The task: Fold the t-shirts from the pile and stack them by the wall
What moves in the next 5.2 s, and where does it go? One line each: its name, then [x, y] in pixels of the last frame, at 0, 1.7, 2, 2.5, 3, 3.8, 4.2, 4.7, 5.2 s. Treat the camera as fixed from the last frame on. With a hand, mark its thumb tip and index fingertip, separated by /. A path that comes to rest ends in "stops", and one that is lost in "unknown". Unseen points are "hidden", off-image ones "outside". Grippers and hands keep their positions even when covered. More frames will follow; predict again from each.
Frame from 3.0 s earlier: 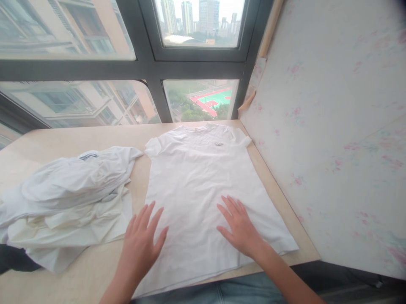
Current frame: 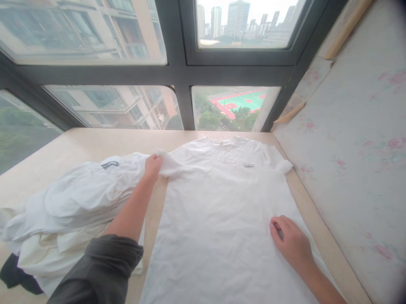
right hand: [274, 225]/[273, 225] [281, 161]/[286, 160] [272, 148]/[273, 151] [273, 149]/[272, 151] [283, 152]/[279, 148] [272, 170]/[267, 165] [282, 175]/[273, 170] [247, 158]/[245, 151] [247, 158]/[246, 150]

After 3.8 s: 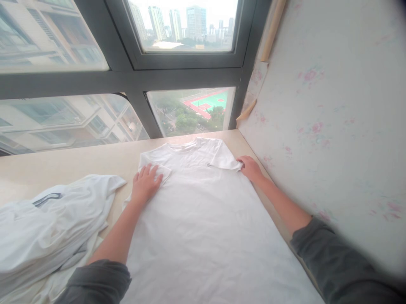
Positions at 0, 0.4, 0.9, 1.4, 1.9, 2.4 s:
right hand: [241, 166]/[236, 162] [250, 169]/[242, 166] [218, 159]/[215, 152] [218, 159]/[216, 151] [219, 157]/[220, 149] [221, 157]/[220, 149]

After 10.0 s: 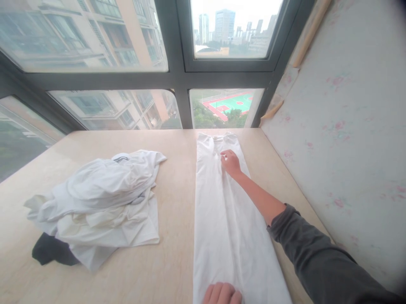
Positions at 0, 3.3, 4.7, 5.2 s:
right hand: [223, 157]/[220, 155] [226, 166]/[221, 166] [243, 214]/[236, 201] outside/[267, 292]

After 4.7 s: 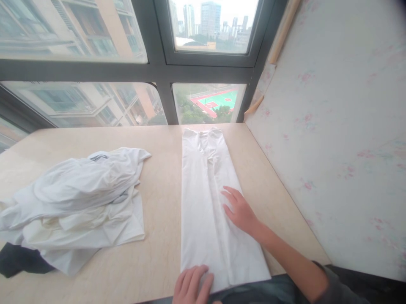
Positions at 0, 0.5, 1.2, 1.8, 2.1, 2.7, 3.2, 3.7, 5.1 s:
white t-shirt with small chest logo: [213, 201] [213, 202] [219, 204] [216, 203] [214, 199] [215, 203] [224, 218] [218, 209] [241, 146]
right hand: [226, 204]/[221, 193] [265, 279]/[247, 270] [245, 185]/[239, 180] [244, 192]/[238, 185] [257, 244]/[248, 236] [267, 233]/[256, 230] [257, 185]/[252, 176] [238, 177]/[236, 169] [229, 155]/[231, 149]

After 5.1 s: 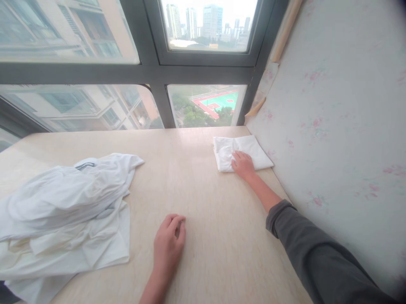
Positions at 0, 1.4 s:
white t-shirt with dark stripes: [63, 194] [114, 171]
left hand: [183, 225]/[185, 223] [43, 164]/[51, 151]
right hand: [228, 164]/[231, 157] [217, 204]/[210, 196]

